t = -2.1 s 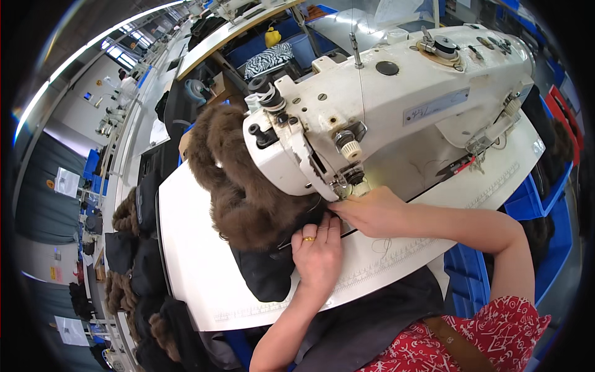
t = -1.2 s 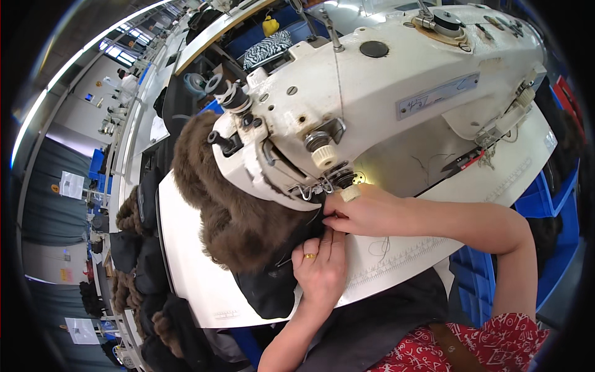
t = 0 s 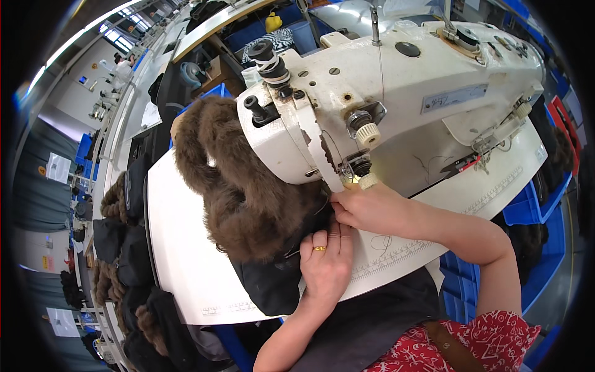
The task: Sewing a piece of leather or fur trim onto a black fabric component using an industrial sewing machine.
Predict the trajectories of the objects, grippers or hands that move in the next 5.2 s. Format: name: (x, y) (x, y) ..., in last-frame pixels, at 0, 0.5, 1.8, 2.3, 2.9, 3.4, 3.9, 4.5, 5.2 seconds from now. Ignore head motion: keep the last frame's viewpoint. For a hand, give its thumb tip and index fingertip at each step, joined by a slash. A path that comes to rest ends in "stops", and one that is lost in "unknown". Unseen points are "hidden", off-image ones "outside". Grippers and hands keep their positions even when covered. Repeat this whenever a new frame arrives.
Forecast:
black fabric hat with brown fur trim: (256, 214) (255, 212) (256, 211) (245, 199) (248, 217) (216, 221) (219, 218) (217, 219) (223, 218)
left hand: (342, 242)/(341, 222) (337, 244)/(336, 222) (344, 228)/(341, 206) (334, 209)/(335, 189) (359, 259)/(355, 243) (304, 218)/(300, 212) (318, 227)/(323, 211) (320, 226)/(324, 212) (328, 217)/(330, 207)
right hand: (339, 212)/(343, 203) (342, 201)/(348, 210) (343, 193)/(355, 200) (352, 183)/(361, 191) (354, 216)/(339, 205) (358, 217)/(339, 208) (365, 218)/(354, 210) (366, 215)/(359, 206) (364, 202)/(359, 195)

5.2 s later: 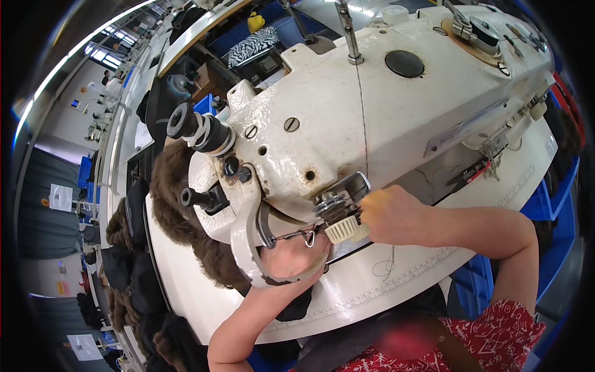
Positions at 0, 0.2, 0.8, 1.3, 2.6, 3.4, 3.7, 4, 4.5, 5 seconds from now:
black fabric hat with brown fur trim: (218, 253) (228, 254) (232, 253) (223, 265) (214, 234) (235, 230) (231, 235) (236, 226) (229, 213) (234, 225)
left hand: (326, 241)/(327, 230) (330, 239)/(329, 229) (333, 239)/(329, 232) (333, 242)/(330, 228) (316, 245)/(293, 247) (319, 300)/(315, 286) (317, 324)/(306, 323) (292, 295)/(288, 293) (292, 251)/(291, 237) (282, 257)/(272, 220)
right hand: (363, 221)/(357, 215) (364, 224)/(364, 218) (367, 219)/(362, 213) (363, 222)/(355, 218) (317, 228)/(312, 218) (322, 246)/(309, 242) (319, 247)/(303, 244) (325, 249)/(319, 241) (345, 268)/(323, 246) (335, 238)/(326, 228)

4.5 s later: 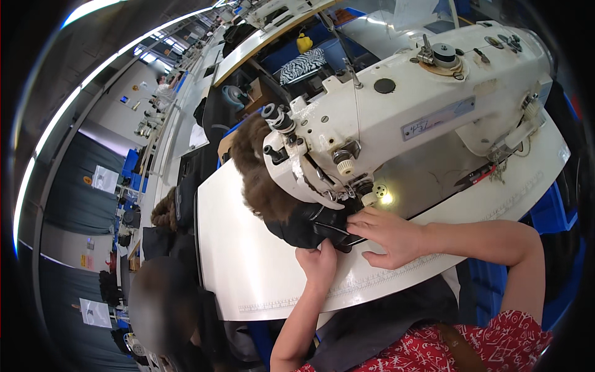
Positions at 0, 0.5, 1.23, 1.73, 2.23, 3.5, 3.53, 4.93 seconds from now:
black fabric hat with brown fur trim: (277, 197) (281, 204) (280, 206) (280, 206) (281, 209) (284, 223) (281, 222) (266, 216)
left hand: (325, 238)/(326, 225) (316, 234)/(312, 207) (321, 239)/(326, 211) (314, 237)/(315, 217) (325, 247)/(315, 230) (359, 253)/(358, 225) (354, 253)/(355, 225) (328, 221)/(322, 221)
right hand: (367, 253)/(350, 230) (361, 225)/(355, 215) (353, 228)/(346, 221) (353, 227)/(347, 219) (351, 229)/(347, 218) (357, 226)/(356, 216) (357, 223)/(358, 214) (365, 215)/(371, 209)

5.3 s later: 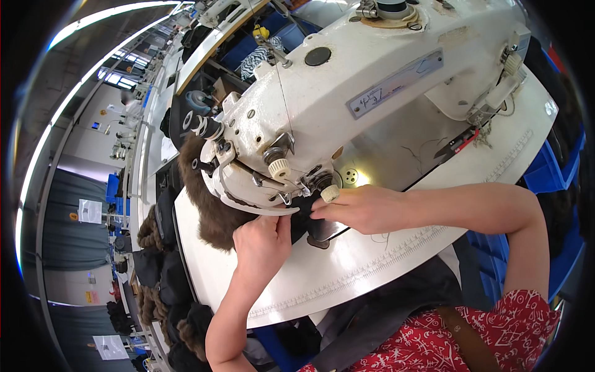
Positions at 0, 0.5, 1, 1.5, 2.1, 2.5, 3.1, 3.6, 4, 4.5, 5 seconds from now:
black fabric hat with brown fur trim: (234, 221) (238, 213) (237, 208) (244, 212) (250, 214) (248, 217) (231, 223) (238, 235) (240, 231) (234, 232) (232, 232)
left hand: (288, 214)/(284, 210) (299, 218)/(296, 215) (300, 216)/(299, 202) (309, 228)/(314, 220) (308, 253)/(313, 244) (320, 251)/(313, 230) (311, 245)/(305, 233) (329, 238)/(320, 234) (326, 233)/(317, 229) (312, 229)/(311, 225) (308, 233)/(306, 225)
right hand: (336, 220)/(325, 214) (322, 222)/(319, 209) (311, 223)/(316, 221) (340, 229)/(346, 217) (334, 232)/(322, 225) (331, 218)/(339, 213) (367, 234)/(339, 231) (367, 226)/(349, 220) (365, 226)/(346, 225) (362, 229)/(351, 224) (358, 232)/(339, 226)

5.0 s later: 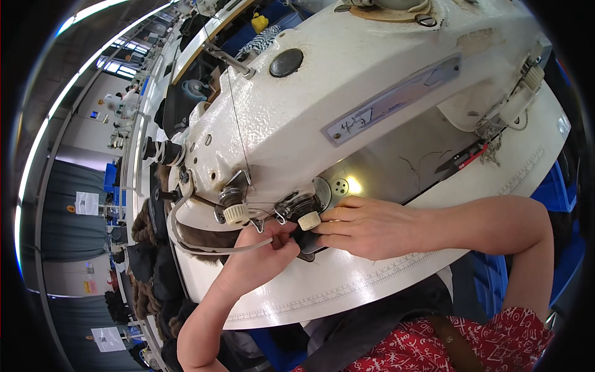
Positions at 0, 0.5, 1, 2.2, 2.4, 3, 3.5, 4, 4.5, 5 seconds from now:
black fabric hat with brown fur trim: (216, 240) (214, 240) (217, 236) (221, 238) (219, 230) (220, 233) (233, 223) (238, 228) (224, 235) (215, 228)
left hand: (293, 243)/(293, 233) (306, 235)/(292, 233) (301, 232)/(290, 230) (296, 230)/(292, 222) (294, 231)/(293, 223) (310, 242)/(316, 225) (325, 248)/(327, 229) (331, 246)/(334, 225) (326, 233)/(324, 217) (295, 235)/(300, 220)
right hand: (346, 243)/(327, 236) (343, 245)/(323, 238) (343, 240)/(325, 232) (340, 244)/(319, 231) (333, 249)/(312, 232) (323, 265)/(320, 241) (361, 238)/(368, 229) (364, 218)/(368, 213) (352, 215)/(357, 210) (326, 221)/(325, 211)

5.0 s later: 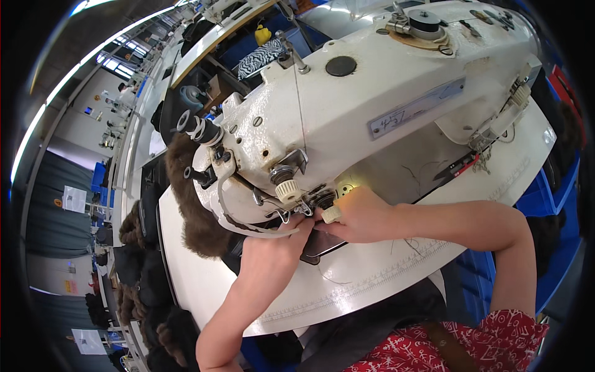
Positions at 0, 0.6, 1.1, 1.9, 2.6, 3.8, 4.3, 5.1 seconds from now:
black fabric hat with brown fur trim: (214, 231) (216, 249) (217, 251) (215, 248) (216, 247) (213, 243) (212, 244) (207, 249)
left hand: (297, 240)/(302, 225) (292, 253)/(288, 245) (301, 257)/(290, 250) (299, 256)/(289, 252) (300, 256)/(291, 247) (281, 240)/(290, 230) (296, 253)/(289, 241) (291, 240)/(283, 237)
right hand: (325, 228)/(325, 218) (319, 238)/(321, 227) (323, 234)/(317, 228) (319, 238)/(315, 223) (317, 236)/(318, 224) (315, 240)/(307, 238) (331, 238)/(326, 235) (333, 249)/(321, 240)

